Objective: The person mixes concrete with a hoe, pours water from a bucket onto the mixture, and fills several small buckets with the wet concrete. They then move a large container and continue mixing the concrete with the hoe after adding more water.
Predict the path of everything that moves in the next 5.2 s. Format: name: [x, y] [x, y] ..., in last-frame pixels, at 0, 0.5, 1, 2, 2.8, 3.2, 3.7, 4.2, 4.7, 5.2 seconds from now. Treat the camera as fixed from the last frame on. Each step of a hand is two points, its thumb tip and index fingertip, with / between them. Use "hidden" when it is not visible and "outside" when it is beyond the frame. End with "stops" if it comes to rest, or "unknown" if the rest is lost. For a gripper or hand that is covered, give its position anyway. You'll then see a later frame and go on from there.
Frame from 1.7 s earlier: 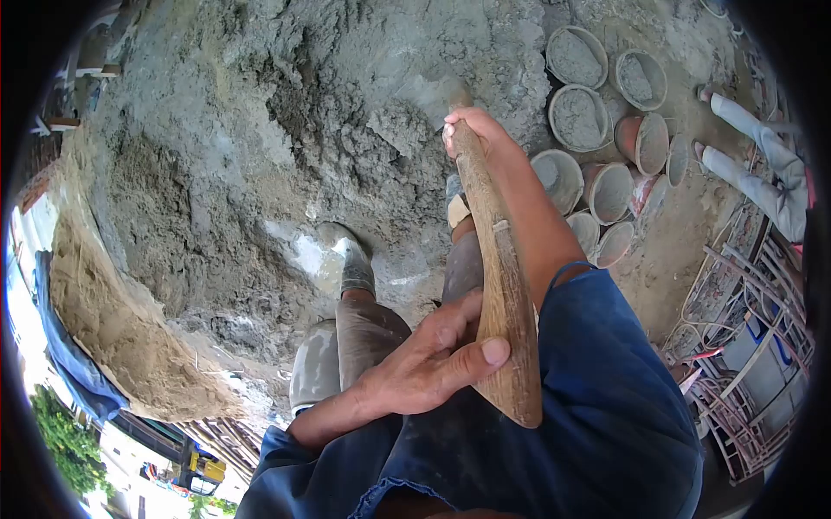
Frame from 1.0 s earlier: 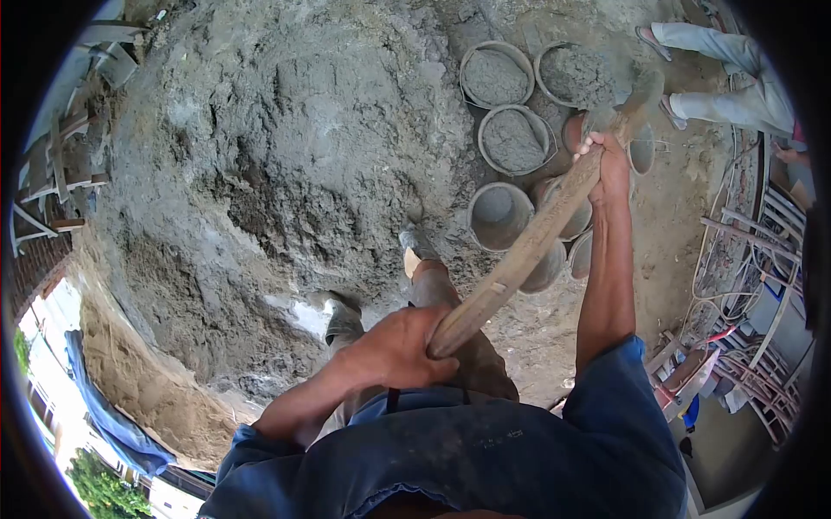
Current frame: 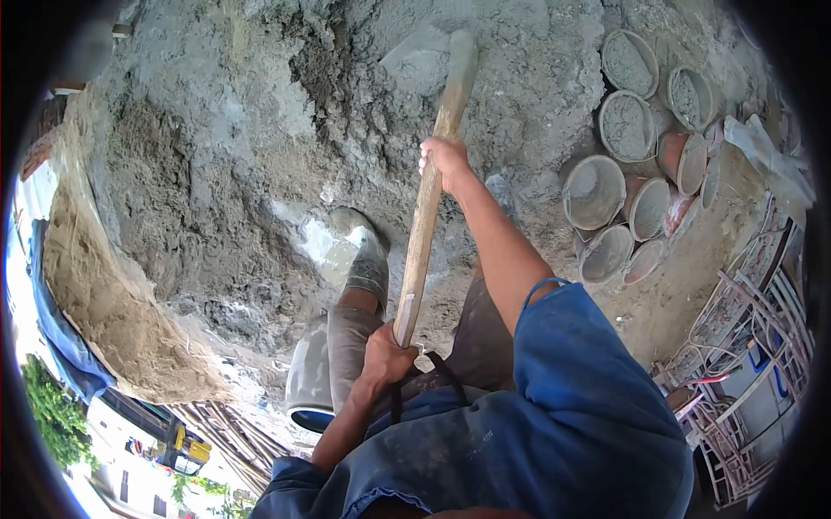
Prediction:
wooden-handled hoe: [435, 175] [480, 137] [407, 153] [443, 229] [697, 292] [589, 248] [442, 152] [467, 139] [475, 234] [731, 292]
left hand: [413, 342]/[407, 328] [423, 292]/[420, 277] [384, 317]/[381, 309] [431, 406]/[413, 349] outside/[696, 393] [400, 268]/[407, 252] [426, 324]/[415, 303] [428, 292]/[424, 273] [505, 421]/[461, 334] unknown
right hand: [422, 140]/[425, 144] [487, 79]/[489, 81] [397, 102]/[401, 107] [431, 164]/[433, 165] [666, 222]/[665, 228] [600, 227]/[603, 228] [429, 98]/[432, 101] [469, 85]/[471, 86] [450, 165]/[453, 169] [673, 204]/[674, 211]

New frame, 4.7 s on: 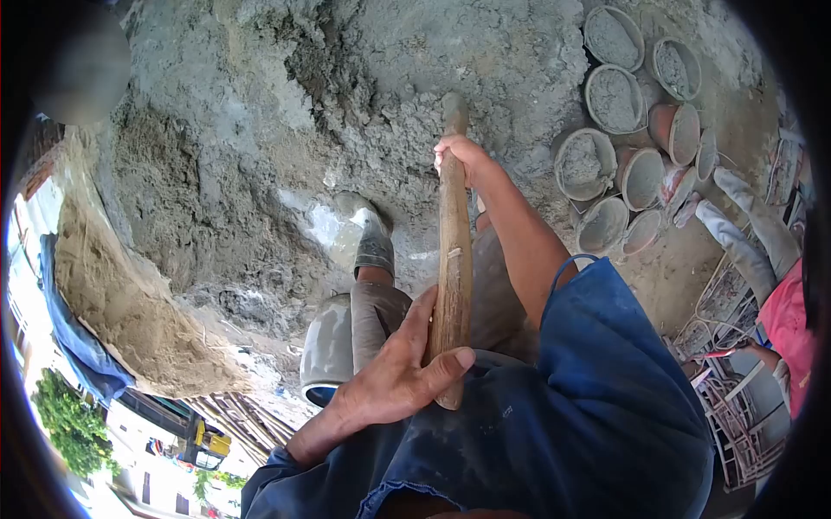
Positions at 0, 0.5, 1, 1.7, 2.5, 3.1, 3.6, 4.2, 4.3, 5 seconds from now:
wooden-handled hoe: [453, 201] [671, 239] [637, 218] [510, 28] [449, 154] [411, 94] [510, 76] [439, 178] [447, 145] [387, 198]
left hand: [472, 353]/[437, 282] [767, 423]/[760, 351] [525, 246]/[532, 225] [472, 160]/[462, 145] [453, 331]/[450, 319] [450, 247]/[443, 240] [470, 232]/[470, 216] [359, 326]/[358, 317] [376, 293]/[374, 282] [353, 307]/[357, 299]
right hand: [435, 144]/[438, 147] [649, 167]/[651, 174] [659, 199]/[659, 201] outside [424, 166]/[431, 162] [382, 74]/[389, 75] [478, 44]/[483, 45] [388, 180]/[400, 172] [410, 123]/[417, 122] [362, 212]/[367, 216]

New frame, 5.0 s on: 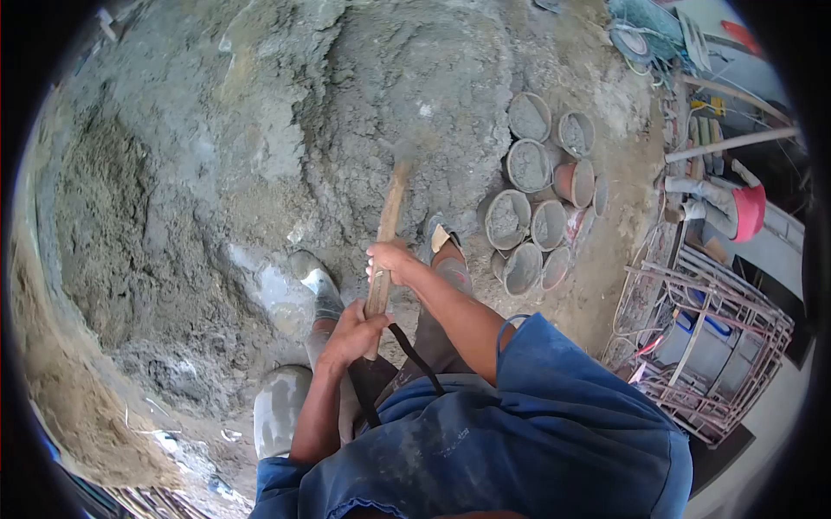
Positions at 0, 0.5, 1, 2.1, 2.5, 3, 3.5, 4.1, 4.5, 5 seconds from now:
large cement-coated blue plastic barrel: [279, 413] [279, 413] [279, 413] [279, 413] [304, 422] [291, 415] [285, 408] [285, 415] [285, 425] [291, 443]
left hand: [389, 312]/[382, 312] [274, 412]/[276, 413] [363, 444]/[364, 442] [329, 470]/[335, 472] [325, 473]/[323, 470] [323, 464]/[314, 476] [313, 452]/[308, 463] [312, 449]/[303, 463] [308, 456]/[304, 465] [310, 473]/[315, 476]
right hand: [366, 245]/[369, 249] [374, 240]/[377, 237] [366, 235]/[366, 233] [291, 376]/[275, 354] [302, 474]/[292, 468] [286, 425]/[277, 425] [276, 408]/[269, 415] [264, 388]/[254, 381] [279, 393]/[274, 383] [295, 435]/[295, 430]

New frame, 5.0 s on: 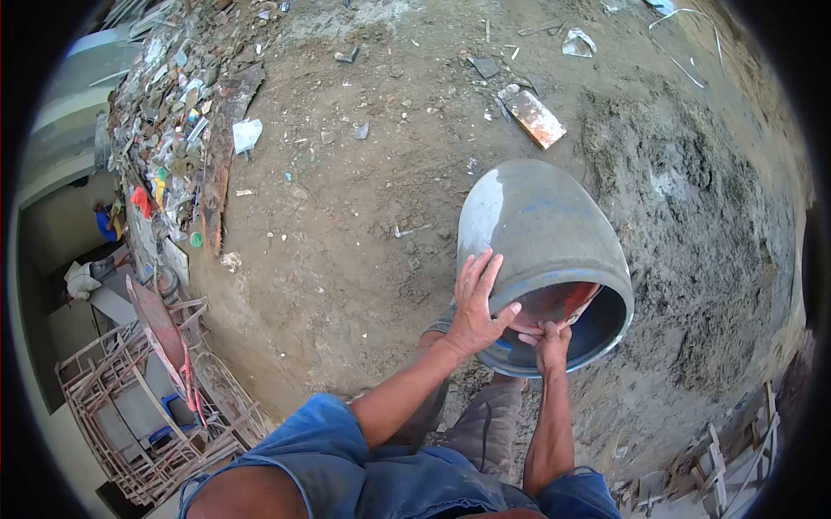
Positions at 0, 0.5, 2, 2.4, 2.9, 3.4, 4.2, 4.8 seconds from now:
large cement-coated blue plastic barrel: [543, 266] [554, 206] [536, 236] stops
orange plastic water bucket: [552, 305] [519, 291] [409, 492] [404, 477] [434, 487] [442, 495] [445, 493] [434, 496]
left hand: [517, 303]/[495, 254] [458, 214]/[458, 190] [503, 442]/[508, 420] [491, 423]/[494, 399] [504, 470]/[508, 453] outside/[505, 514] [504, 517]/[507, 512] [506, 515]/[510, 510]
right hand: [542, 318]/[539, 307] [519, 358]/[521, 345] [393, 505]/[393, 500] [387, 497]/[386, 492] [416, 508]/[415, 502] [429, 518]/[430, 515] [436, 517]/[439, 514] [413, 518]/[416, 514]

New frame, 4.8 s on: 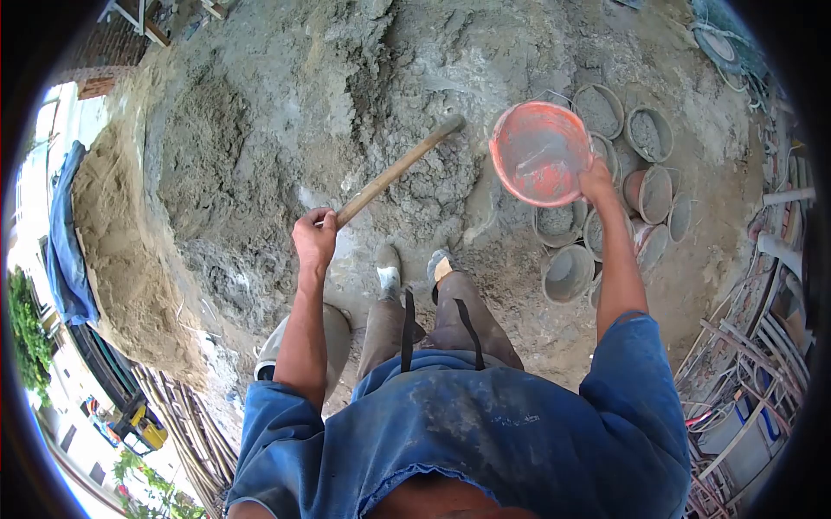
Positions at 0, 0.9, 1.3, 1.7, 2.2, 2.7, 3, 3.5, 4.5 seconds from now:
orange plastic water bucket: [541, 154] [491, 388] [482, 324] [479, 310] [317, 327] [263, 362] [276, 402] hidden hidden
left hand: [331, 209]/[329, 209] [296, 286]/[297, 277] [290, 319]/[292, 311] [291, 339]/[293, 330] [284, 358]/[301, 337] [278, 390]/[282, 382] [294, 411]/[295, 404] [289, 365]/[298, 359] [372, 230]/[365, 213]
right hand: [584, 169]/[586, 158] [509, 402]/[527, 398] [519, 308]/[524, 297] [508, 309]/[512, 297] [359, 342]/[366, 317] [287, 354]/[275, 320] [375, 301]/[373, 268] [439, 298]/[451, 277] [432, 214]/[448, 205]

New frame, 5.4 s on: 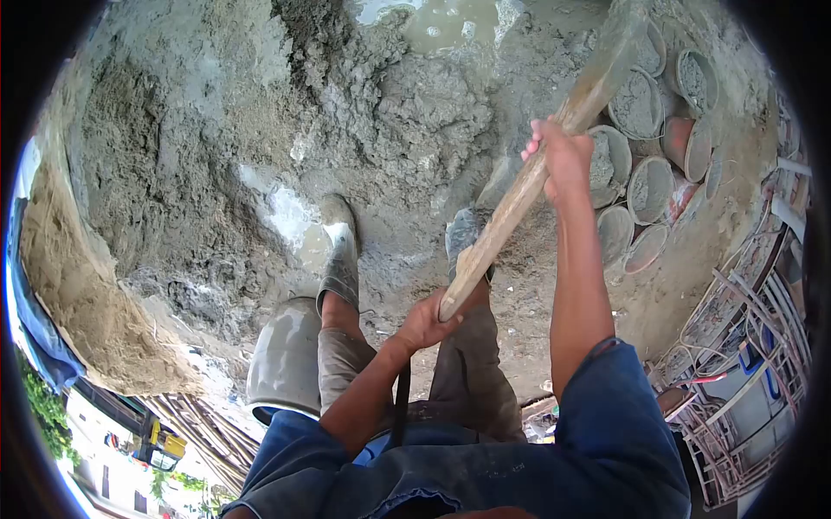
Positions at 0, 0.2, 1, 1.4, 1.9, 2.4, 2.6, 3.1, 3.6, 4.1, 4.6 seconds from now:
wooden-handled hoe: [545, 162] [474, 167] [444, 199] [532, 100] [534, 108] [495, 161] [479, 149] [374, 20] [452, 42] [432, 86] outside
left hand: [457, 313]/[451, 293] [431, 322]/[418, 306] [446, 395]/[439, 386] [499, 259]/[490, 249] [478, 299]/[469, 295] [402, 324]/[394, 309] [386, 350]/[382, 336] [480, 187]/[469, 196] [503, 258]/[492, 263] [578, 273]/[570, 277] [459, 124]/[449, 123]
right hand: [536, 119]/[543, 120] [468, 117]/[470, 121] [429, 190]/[433, 189] [540, 48]/[541, 51] [562, 70]/[566, 67] [482, 119]/[488, 124] [437, 127]/[449, 127] outside outside [418, 56]/[419, 61] outside

